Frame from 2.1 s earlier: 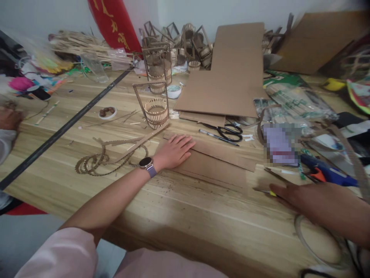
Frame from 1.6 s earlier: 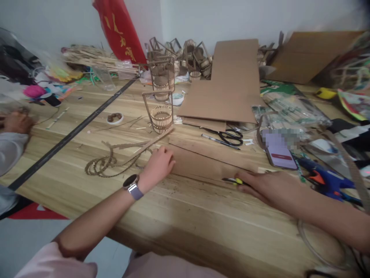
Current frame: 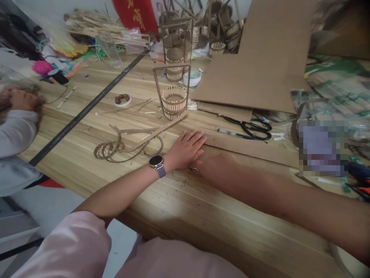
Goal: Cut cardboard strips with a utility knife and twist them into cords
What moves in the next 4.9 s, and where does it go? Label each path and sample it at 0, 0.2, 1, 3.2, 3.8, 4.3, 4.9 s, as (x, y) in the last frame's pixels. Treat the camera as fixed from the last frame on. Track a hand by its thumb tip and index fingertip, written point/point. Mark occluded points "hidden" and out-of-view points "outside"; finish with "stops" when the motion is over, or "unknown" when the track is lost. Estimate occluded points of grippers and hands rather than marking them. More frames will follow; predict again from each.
yellow and black utility knife: hidden (199, 171) (212, 172) (288, 184) (264, 175) (262, 180) (263, 181)
brown cardboard piece with printed text: (223, 164) (223, 164) (223, 163) (238, 156) (231, 180) (219, 176) (215, 176)
cardboard strip, one side brown and one white with a green edge: (238, 146) (238, 146) (238, 146) (217, 123) (218, 140) (210, 125) (210, 120)
left hand: (202, 151)/(206, 139) (202, 151)/(206, 139) (202, 151)/(206, 139) (207, 157)/(209, 150) (200, 162)/(191, 175) (213, 142)/(224, 135) (222, 147)/(226, 136)

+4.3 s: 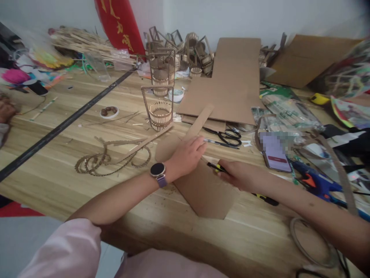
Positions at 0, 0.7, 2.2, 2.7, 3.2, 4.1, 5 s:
yellow and black utility knife: (237, 181) (238, 182) (249, 198) (258, 203) (268, 209) (230, 179) (232, 208)
left hand: (196, 151)/(204, 144) (204, 154)/(207, 144) stops
right hand: (218, 171)/(221, 173) (217, 171)/(221, 174) (252, 202)/(251, 203) unknown

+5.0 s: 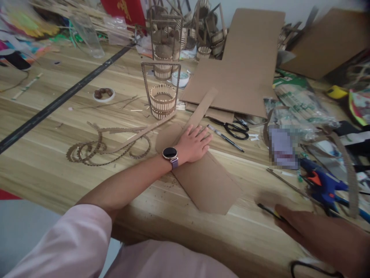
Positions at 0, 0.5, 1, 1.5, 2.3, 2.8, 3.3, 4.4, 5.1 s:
yellow and black utility knife: (234, 202) (234, 223) (239, 209) (244, 196) (191, 169) (212, 171) (235, 173) (162, 162) (162, 162)
brown cardboard piece with printed text: (201, 173) (201, 172) (200, 173) (195, 185) (198, 200) (197, 199) (197, 198) (202, 202) (202, 203)
cardboard strip, one side brown and one white with a green edge: (196, 118) (197, 116) (212, 125) (210, 132) stops
left hand: (209, 146)/(211, 135) (197, 140)/(206, 132) (201, 138)/(199, 139) (196, 160)/(192, 156) (181, 186)/(171, 157) unknown

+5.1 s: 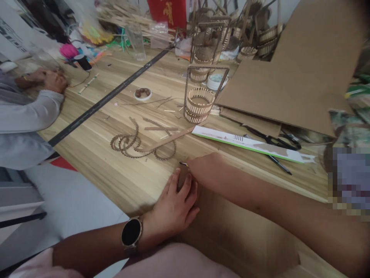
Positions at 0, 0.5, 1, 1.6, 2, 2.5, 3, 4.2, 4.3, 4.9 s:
yellow and black utility knife: (187, 165) (201, 172) (230, 176) (285, 185) stops
brown cardboard piece with printed text: (230, 221) (231, 221) (227, 218) (234, 215) (240, 218) (228, 212) (228, 212) (226, 205) (225, 204) (215, 192)
left hand: (199, 209)/(195, 184) (199, 209)/(195, 184) (197, 191)/(194, 172) (206, 183)/(201, 181) (199, 222)/(199, 222) (191, 224)/(189, 223) (206, 229)/(194, 228) (205, 211)/(206, 183) (205, 211)/(206, 184) (227, 246)/(236, 224)
right hand: (199, 171)/(197, 173) (223, 177)/(212, 179) unknown

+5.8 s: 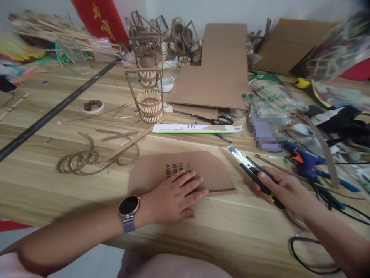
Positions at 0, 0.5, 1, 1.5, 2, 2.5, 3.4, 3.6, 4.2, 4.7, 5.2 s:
yellow and black utility knife: (257, 176) (266, 190) (258, 188) (254, 191) (255, 199) (255, 200) (256, 196) (255, 198) (248, 196) (240, 194) (236, 194)
brown cardboard piece with printed text: (182, 173) (180, 173) (178, 169) (178, 166) hidden hidden hidden hidden (180, 162) stops
left hand: (197, 217)/(206, 192) (197, 193)/(201, 190) (199, 187)/(197, 188) (199, 191)/(212, 183) unknown
right hand: (254, 172)/(256, 187) (263, 185)/(265, 199) (263, 188)/(248, 179) (258, 197)/(245, 178) (259, 206)/(248, 185) (258, 208)/(249, 186) (258, 201)/(248, 182) (255, 204)/(247, 183) (250, 202)/(244, 184) (244, 203)/(239, 185) (238, 197)/(235, 182)

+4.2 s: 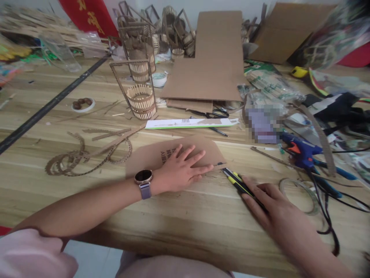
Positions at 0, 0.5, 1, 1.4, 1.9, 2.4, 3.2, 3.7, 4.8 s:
yellow and black utility knife: (244, 190) (236, 188) (232, 188) (231, 189) (229, 184) (229, 183) (220, 189) (220, 188) (208, 193)
left hand: (200, 177)/(211, 167) (200, 176)/(211, 166) (193, 183)/(205, 169) (186, 184)/(198, 170) (192, 185)/(200, 167) (182, 183)/(193, 170) (182, 182)/(193, 169) (174, 190)/(209, 162) (173, 190)/(208, 164)
right hand: (246, 195)/(241, 178) (240, 196)/(236, 179) (234, 191)/(231, 176) (234, 193)/(230, 176) (230, 189)/(226, 174) (231, 189)/(227, 172) (223, 197)/(220, 179) (221, 192)/(218, 177) (213, 204)/(211, 184)

